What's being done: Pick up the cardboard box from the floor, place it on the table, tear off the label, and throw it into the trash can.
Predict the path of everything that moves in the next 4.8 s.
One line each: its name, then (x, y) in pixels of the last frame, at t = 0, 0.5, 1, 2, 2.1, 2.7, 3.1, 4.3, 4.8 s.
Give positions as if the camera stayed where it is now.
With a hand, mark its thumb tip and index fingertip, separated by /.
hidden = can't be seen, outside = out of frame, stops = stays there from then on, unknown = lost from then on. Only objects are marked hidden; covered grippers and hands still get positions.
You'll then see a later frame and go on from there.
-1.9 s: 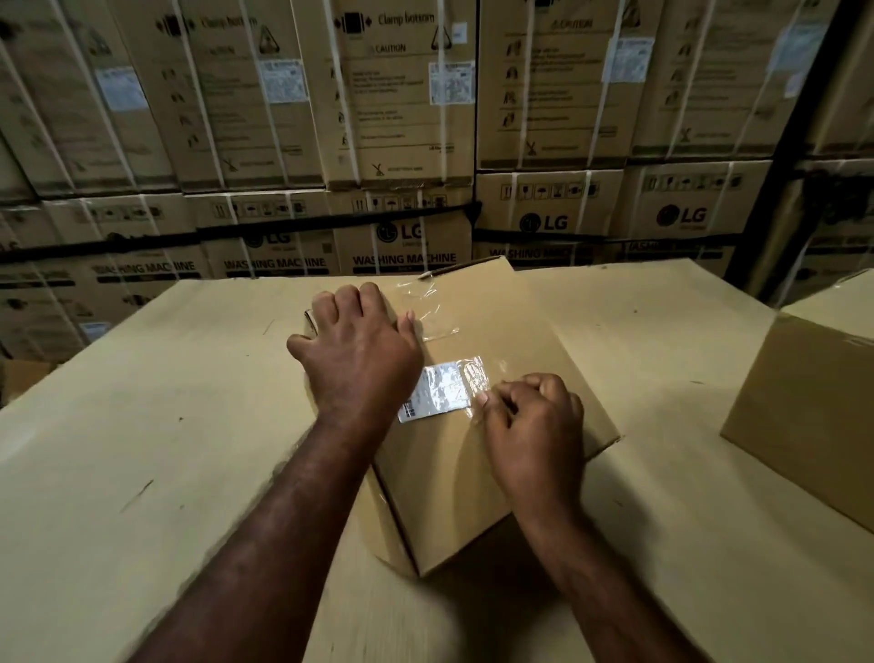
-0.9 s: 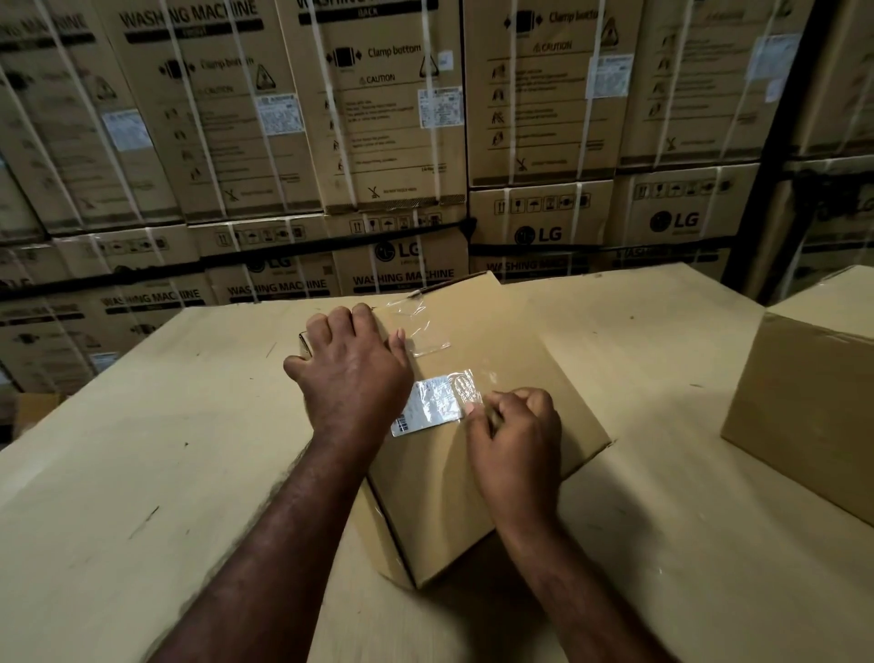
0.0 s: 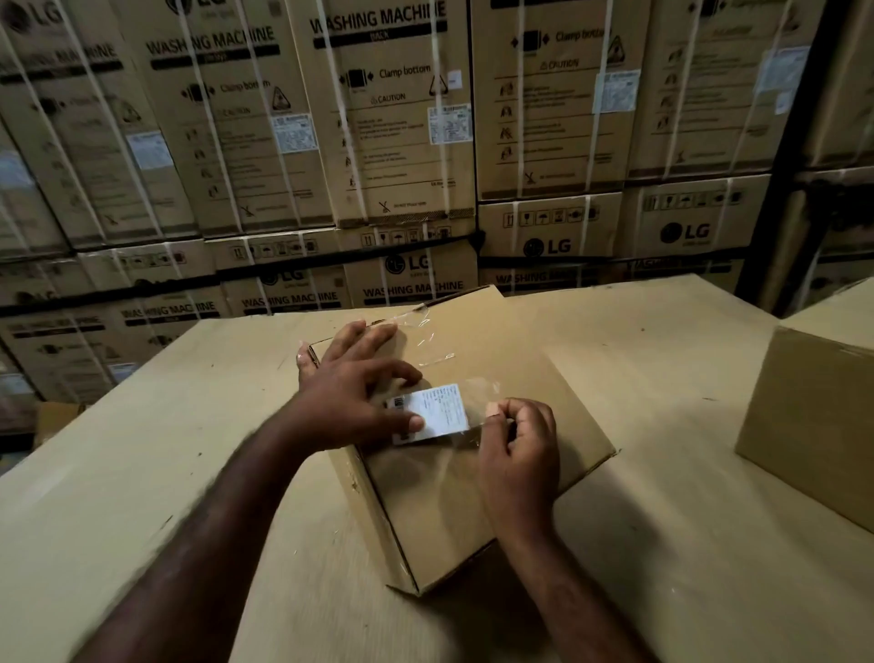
brown cardboard box: (459, 443) (462, 444) (434, 452) (480, 475) (486, 489) (495, 494) (502, 492) (501, 505) (503, 500)
white barcode label with tape: (429, 414) (435, 401) (407, 347) (378, 331) (399, 332) (423, 350) (416, 352) (405, 350) (407, 346)
left hand: (423, 423)/(423, 381) (403, 414)/(402, 409) (393, 357)/(394, 367) (352, 328)/(349, 325) (372, 333)/(370, 328) (398, 350)/(397, 348) (395, 359)/(393, 363) stops
right hand: (502, 408)/(493, 415) (519, 421)/(513, 412) (480, 474)/(497, 456) (354, 505)/(359, 427) (318, 553)/(329, 454) (354, 467)/(380, 405) (367, 483)/(395, 414) (354, 474)/(376, 422) (350, 467)/(379, 417)

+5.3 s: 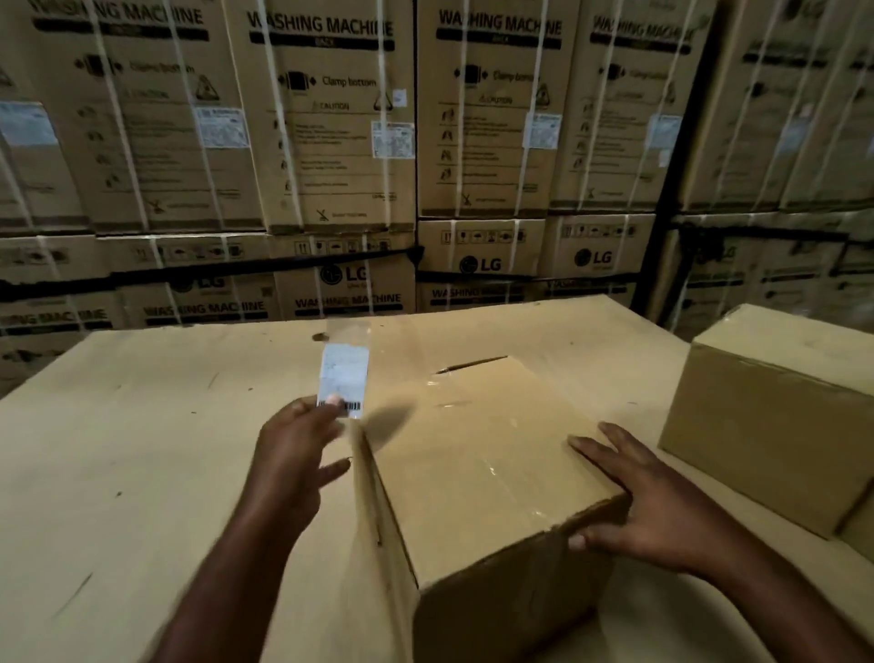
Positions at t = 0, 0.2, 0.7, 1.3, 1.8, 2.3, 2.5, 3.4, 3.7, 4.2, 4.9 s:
brown cardboard box: (489, 517) (491, 504) (545, 500) (869, 219) (857, 255) (862, 276) (849, 276) (841, 296) (841, 296) hidden hidden
white barcode label with tape: (343, 380) (371, 415) (447, 384) (756, 123) (782, 157) (829, 162) (824, 179) outside outside outside outside
left hand: (340, 401)/(348, 404) (369, 437)/(383, 435) (440, 401)/(450, 401) (734, 148)/(742, 141) (763, 177)/(764, 173) (808, 180)/(818, 177) (806, 196)/(812, 192) outside outside outside outside
right hand: (574, 550)/(566, 432) (534, 521)/(580, 436) (638, 515)/(677, 445) outside outside (835, 323)/(848, 276) (824, 331)/(839, 300) outside outside unknown

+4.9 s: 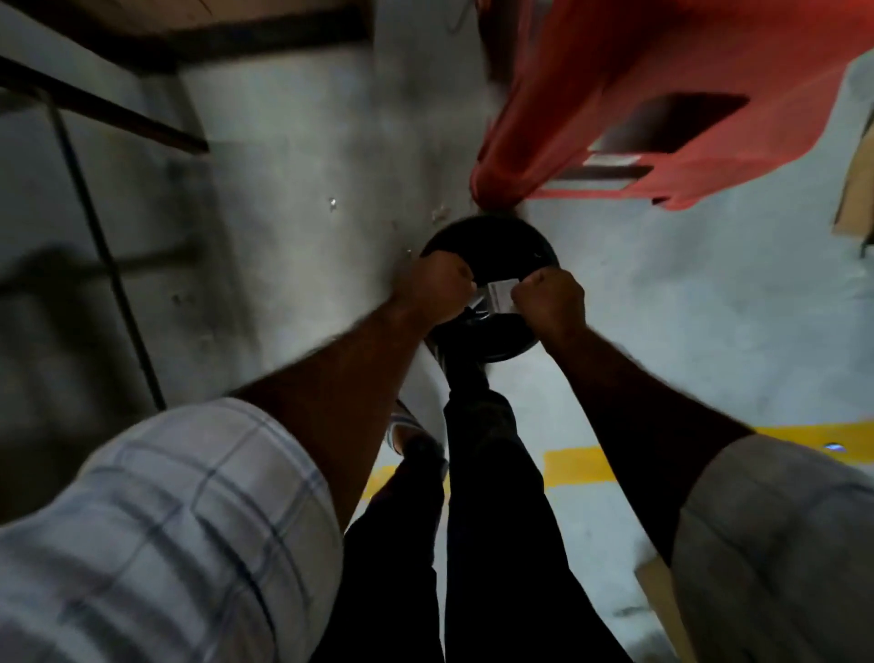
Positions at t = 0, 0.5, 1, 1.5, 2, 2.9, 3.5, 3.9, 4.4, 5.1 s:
white barcode label with tape: (497, 297) (472, 292) (467, 305) hidden hidden hidden hidden hidden hidden hidden
scuffed brown cardboard box: hidden hidden hidden (743, 632) (743, 632) (743, 632) (748, 649) outside outside hidden
left hand: (469, 283)/(468, 281) (446, 296)/(443, 293) (434, 314)/(434, 314) (602, 401)/(574, 407) outside outside outside/(810, 648) outside outside unknown
right hand: (522, 294)/(519, 299) (473, 324)/(475, 327) (465, 339)/(462, 342) (713, 444)/(678, 467) outside outside outside outside outside unknown

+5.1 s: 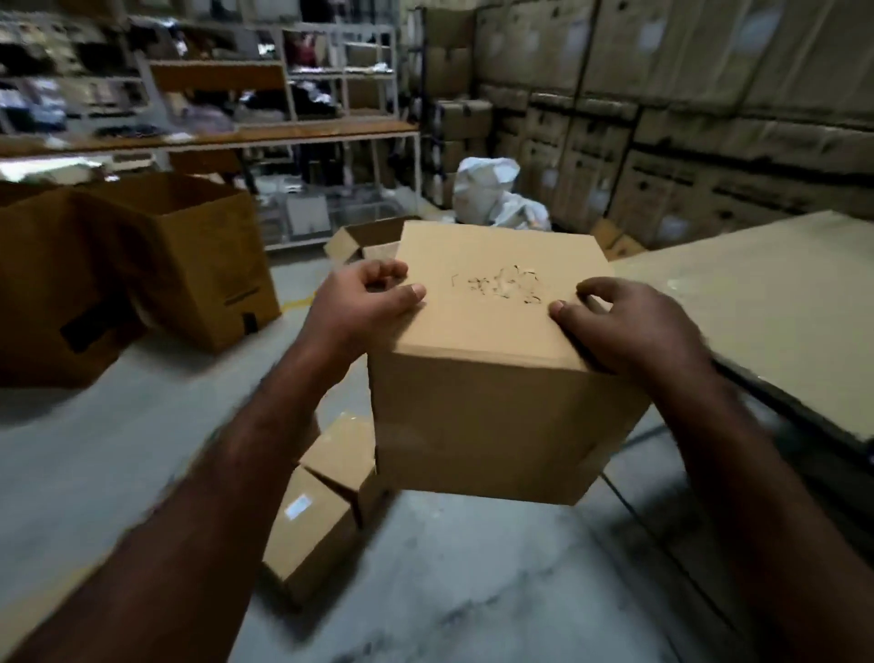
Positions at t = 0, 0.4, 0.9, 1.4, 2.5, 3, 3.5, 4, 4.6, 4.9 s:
scuffed brown cardboard box: (501, 362) outside outside outside outside outside outside outside outside outside
left hand: (421, 284)/(406, 264) (842, 229)/(814, 205) outside outside outside outside outside outside outside outside
right hand: (551, 293)/(578, 277) outside outside outside outside outside outside outside outside outside

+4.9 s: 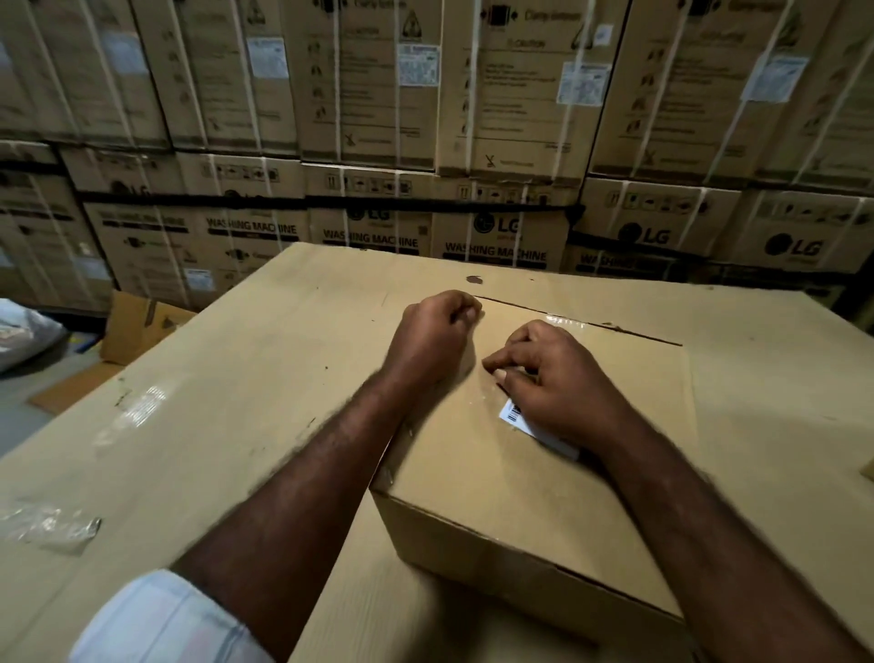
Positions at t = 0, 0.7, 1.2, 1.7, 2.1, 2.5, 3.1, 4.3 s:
white barcode label with tape: (533, 425) (524, 392) (541, 395) (548, 388) (551, 388) (555, 384) (558, 380) (547, 319)
left hand: (470, 309)/(478, 307) (456, 350)/(467, 339) (513, 361)/(495, 366) (513, 353)/(502, 368) (503, 350)/(497, 364) (513, 342)/(502, 356) (519, 336)/(515, 341) (503, 313)/(493, 322)
right hand: (498, 369)/(482, 360) (498, 353)/(497, 360) (505, 344)/(501, 351) (523, 326)/(517, 329) (540, 353)/(528, 341) (544, 372)/(519, 347) (560, 387)/(554, 356) (596, 343)/(594, 344)

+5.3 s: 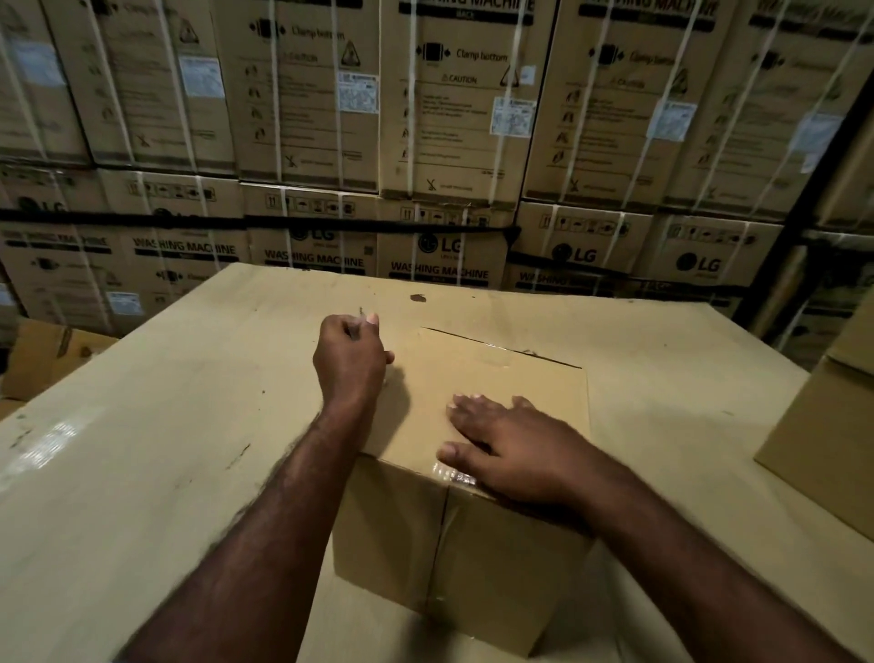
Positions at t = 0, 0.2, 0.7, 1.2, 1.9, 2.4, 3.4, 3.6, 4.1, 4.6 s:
scuffed brown cardboard box: (464, 489) (464, 489) (459, 486) (453, 482) (451, 494) (802, 401) outside outside outside outside
white barcode label with tape: (359, 321) (375, 320) (381, 319) (384, 315) (400, 353) (759, 169) outside outside outside outside
left hand: (364, 311)/(367, 323) (380, 313)/(379, 325) (387, 315)/(382, 327) (394, 314)/(391, 328) (363, 342)/(392, 349) (722, 169)/(703, 189) outside outside outside outside
right hand: (442, 449)/(444, 399) (473, 455)/(471, 416) (478, 437)/(475, 413) (434, 421)/(442, 390) (509, 562)/(586, 454) outside outside outside outside outside

